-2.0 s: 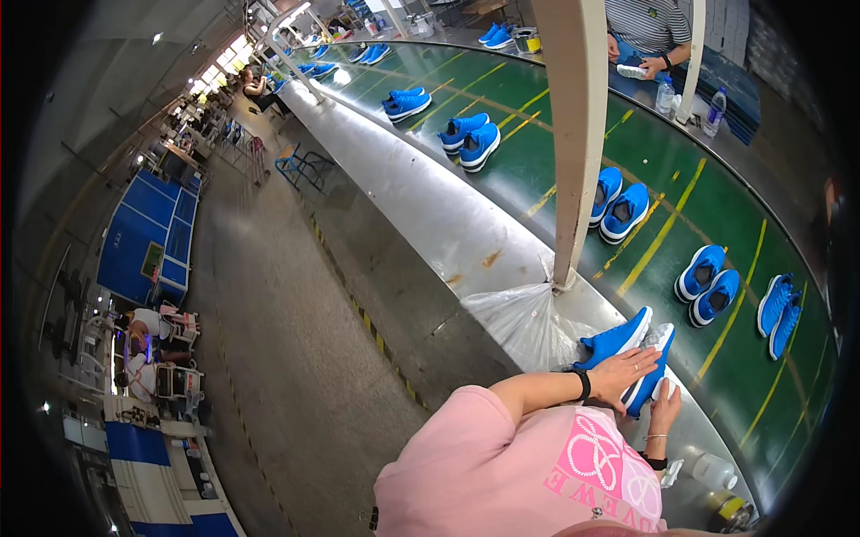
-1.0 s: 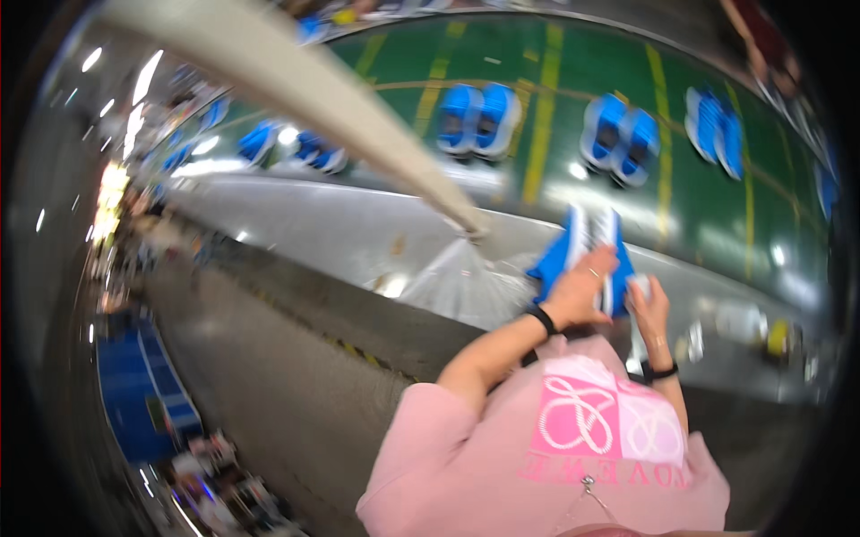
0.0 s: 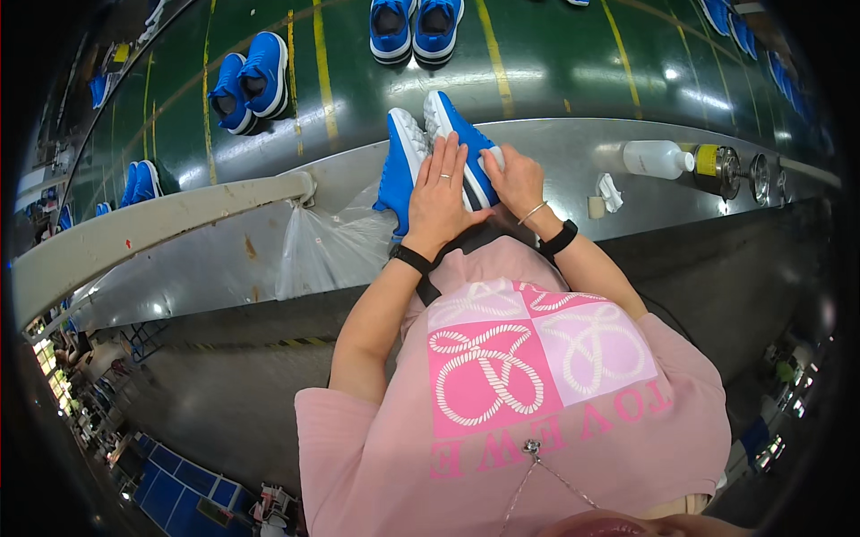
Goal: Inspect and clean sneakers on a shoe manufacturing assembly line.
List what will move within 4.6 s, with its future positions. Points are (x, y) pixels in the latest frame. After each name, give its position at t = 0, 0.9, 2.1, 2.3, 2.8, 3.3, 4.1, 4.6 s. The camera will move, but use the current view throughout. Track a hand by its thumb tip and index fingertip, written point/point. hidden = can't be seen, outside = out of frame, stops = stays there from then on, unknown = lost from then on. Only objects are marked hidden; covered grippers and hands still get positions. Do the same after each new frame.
blue sneaker with white sole: (400, 168) (401, 170) (404, 175) (404, 166) (403, 138) (411, 158) (424, 161) (443, 150)
blue sneaker with white sole: (465, 148) (468, 145) (462, 149) (464, 145) (473, 122) (469, 144) (492, 145) (507, 132)
small white cleaning pad: (493, 160) (538, 163) (556, 174) stops
left hand: (487, 211)/(464, 146) (491, 211)/(484, 165) (399, 201)/(402, 186) (399, 215)/(392, 182) (414, 206)/(386, 158) (411, 193)/(389, 161) (400, 168)/(402, 150) (413, 161)/(423, 137)
right hand: (484, 158)/(500, 166) (538, 150)/(542, 157) (487, 161)/(464, 156) (490, 172)/(478, 137) (493, 182)/(490, 142) (489, 180)/(485, 145) (515, 142)/(505, 125) (546, 131)/(511, 122)

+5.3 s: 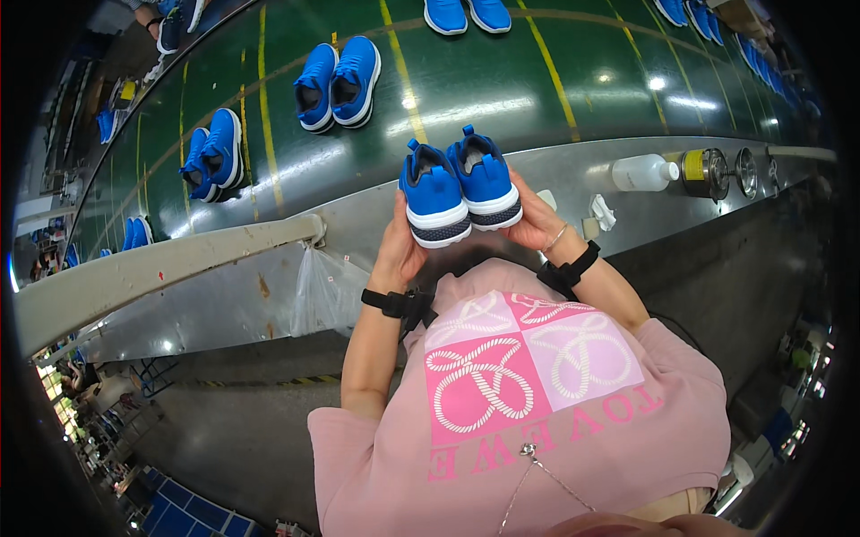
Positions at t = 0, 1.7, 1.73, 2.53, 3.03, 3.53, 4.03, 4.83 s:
small white cleaning pad: (546, 200) (489, 143) (489, 143) (493, 156) (487, 144) (493, 152) (548, 175) (585, 189)
left hand: (396, 192)/(430, 187) (506, 222)/(512, 217) (506, 223)/(512, 217) (510, 221)/(513, 216) (511, 220)/(515, 213) (511, 220)/(517, 211) (511, 221)/(518, 215) (423, 226)/(427, 224)
right hand: (507, 165)/(475, 172) (494, 149)/(501, 143) (494, 149)/(501, 143) (490, 151)/(493, 145) (491, 151)/(494, 145) (493, 150)/(497, 143) (541, 177)/(546, 166) (479, 262)/(464, 243)

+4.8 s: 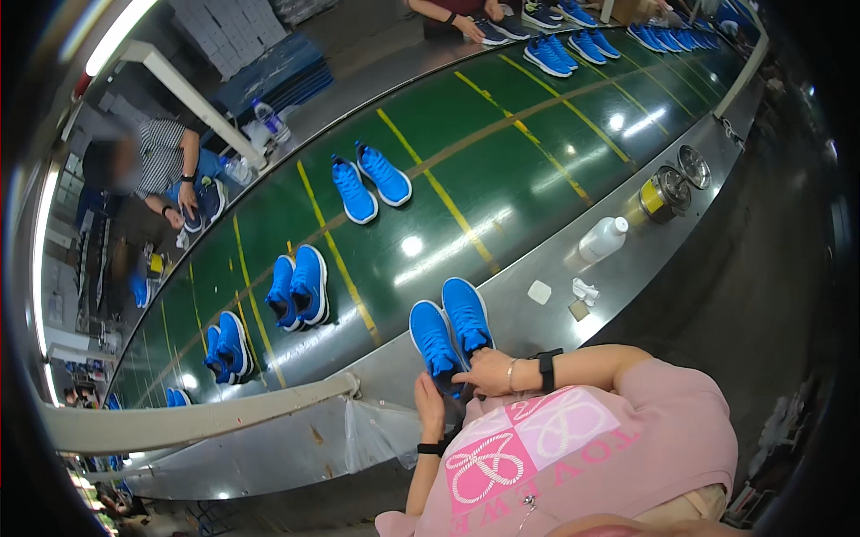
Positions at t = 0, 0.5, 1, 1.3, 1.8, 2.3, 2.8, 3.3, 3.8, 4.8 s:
blue sneaker with white sole: (435, 342) (430, 242) (477, 188) stops
blue sneaker with white sole: (469, 320) (478, 233) (495, 169) stops
blue sneaker with white sole: (353, 189) (353, 189) (353, 189) (353, 189) (353, 189) (353, 189) (353, 189) (353, 189) (343, 197) (515, 288)
blue sneaker with white sole: (384, 175) (384, 175) (384, 175) (384, 175) (384, 175) (384, 175) (384, 175) (384, 175) (378, 183) (485, 300)
white plastic bottle: (602, 239) (602, 239) (602, 239) (602, 239) (611, 239) (631, 216) (652, 202) (663, 188) stops
left hand: (422, 374)/(427, 369) (415, 363)/(425, 360) (449, 357)/(452, 357) (470, 336)/(471, 335) (494, 319)/(492, 318) (499, 320)/(495, 319) (495, 290)/(492, 289) (391, 181)/(359, 163) (374, 186)/(344, 178) (508, 342)/(516, 332)
right hand: (477, 391)/(459, 379) (471, 264)/(464, 249) (513, 216)/(499, 204) (532, 202)/(522, 181) (610, 230)/(613, 219) (640, 205)/(643, 202) (659, 185)/(657, 178) (574, 253)/(585, 267) (573, 250)/(584, 264) (569, 240)/(575, 253)

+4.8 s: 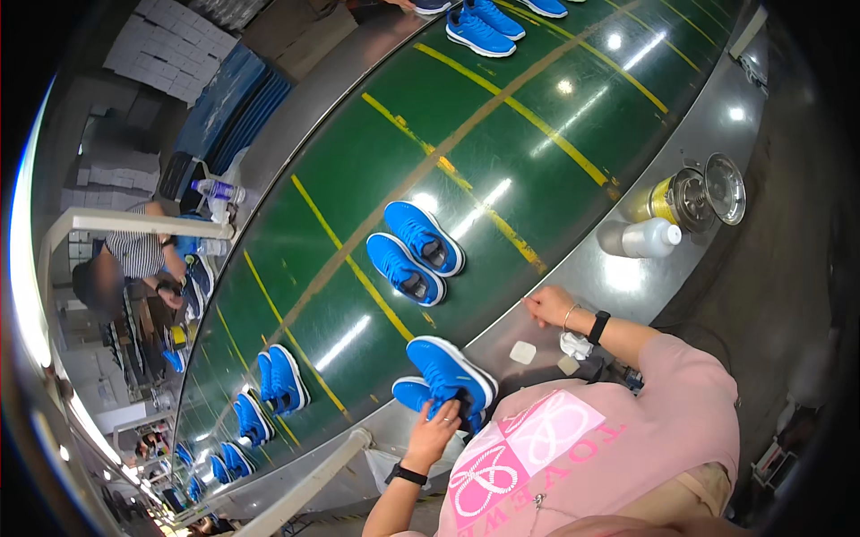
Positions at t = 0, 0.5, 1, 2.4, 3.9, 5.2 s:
blue sneaker with white sole: (454, 376) (462, 365) (460, 355) (511, 334) (534, 314) (534, 325)
blue sneaker with white sole: (419, 396) (443, 403) (446, 387) (472, 365) (474, 365) (507, 354)
left hand: (446, 429)/(455, 419) (452, 425)/(443, 417) (466, 400)/(433, 395) (490, 406)/(486, 385) (490, 401)/(468, 390) (481, 367)/(486, 348)
right hand: (524, 304)/(533, 315) (536, 347)/(530, 341) (486, 372)/(472, 341) (545, 340)/(516, 339) (577, 323)/(555, 314) (547, 305)/(533, 292)

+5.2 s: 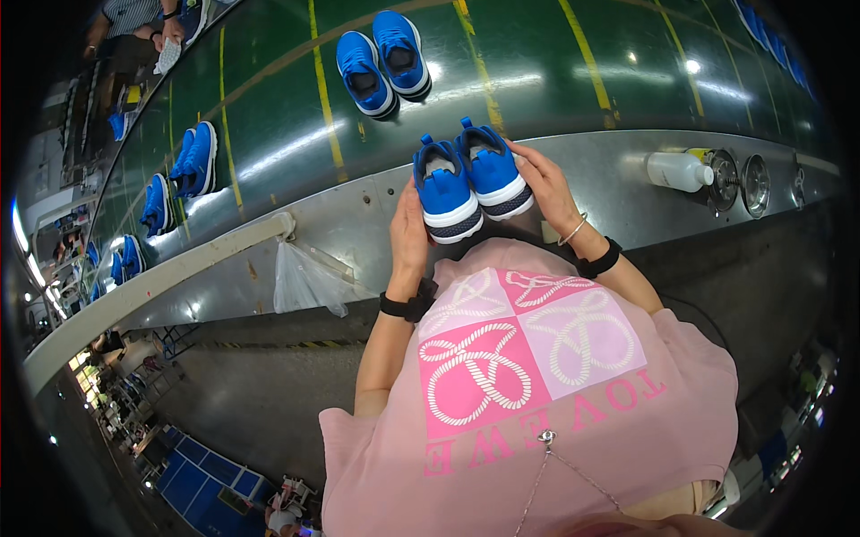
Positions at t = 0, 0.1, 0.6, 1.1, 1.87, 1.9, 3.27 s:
blue sneaker with white sole: (493, 172) (495, 172) (499, 170) (489, 154) (502, 94) (509, 81) hidden
blue sneaker with white sole: (445, 192) (446, 192) (452, 188) (449, 179) (473, 115) (478, 101) hidden
left hand: (409, 190)/(423, 179) (408, 188)/(423, 178) (415, 187)/(419, 174) (429, 204)/(430, 192) (429, 189)/(436, 194) (424, 185)/(431, 189) outside
right hand: (518, 160)/(508, 144) (519, 159)/(508, 143) (525, 161)/(514, 142) (526, 180)/(516, 170) (516, 151)/(511, 123) (521, 137)/(515, 110) (460, 193)/(449, 201)

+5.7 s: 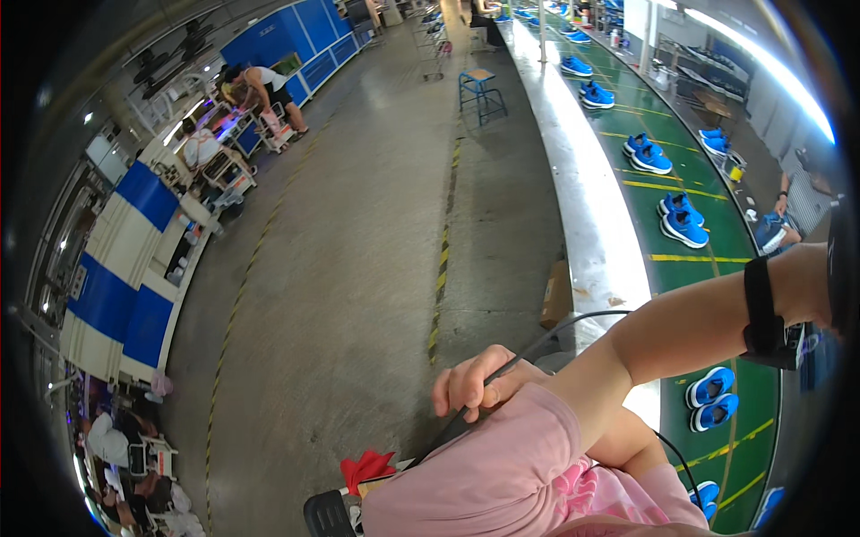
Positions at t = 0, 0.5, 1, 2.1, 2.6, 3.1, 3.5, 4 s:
right hand: (488, 397)/(475, 405) (513, 333)/(500, 340) (498, 355)/(481, 358) (629, 488)/(627, 484) outside outside outside (714, 525)/(722, 528)

